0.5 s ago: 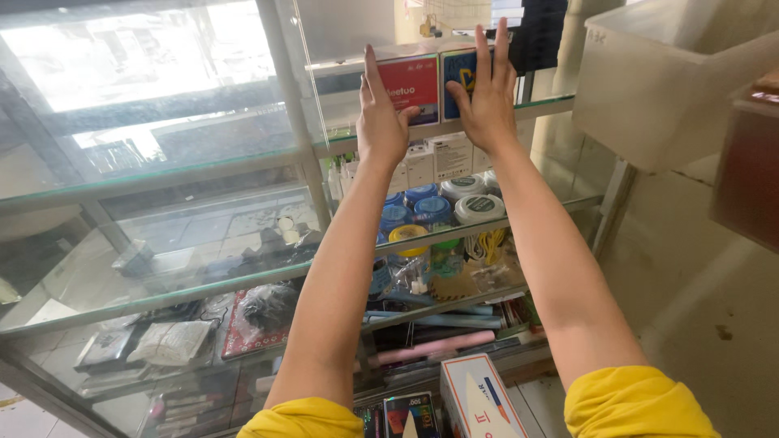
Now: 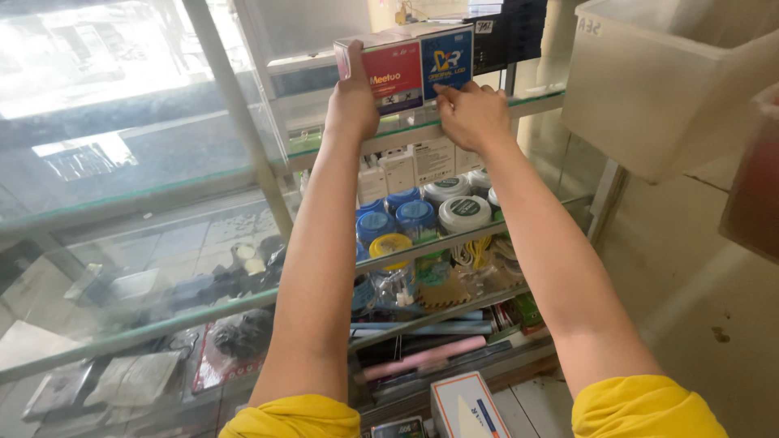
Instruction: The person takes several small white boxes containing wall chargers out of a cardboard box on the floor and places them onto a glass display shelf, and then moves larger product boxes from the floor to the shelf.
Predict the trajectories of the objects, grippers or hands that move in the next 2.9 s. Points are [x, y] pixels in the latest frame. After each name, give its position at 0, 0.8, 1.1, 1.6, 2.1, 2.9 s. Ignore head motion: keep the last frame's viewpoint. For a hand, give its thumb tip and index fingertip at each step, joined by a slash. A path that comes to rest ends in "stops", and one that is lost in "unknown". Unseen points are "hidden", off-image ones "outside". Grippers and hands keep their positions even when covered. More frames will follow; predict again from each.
red Meetuo product box: [387, 73] [389, 55] [383, 52] [379, 53] hidden hidden
blue LCD product box: [444, 61] [440, 43] [437, 42] [437, 40] hidden hidden
left hand: [365, 104]/[352, 39] [407, 99]/[407, 94] [405, 109]/[403, 98] [417, 112]/[403, 108] [423, 339]/[406, 288] outside
right hand: [442, 101]/[439, 88] [426, 96]/[432, 72] [427, 97]/[431, 75] [428, 122]/[426, 105] [459, 337]/[475, 280] outside

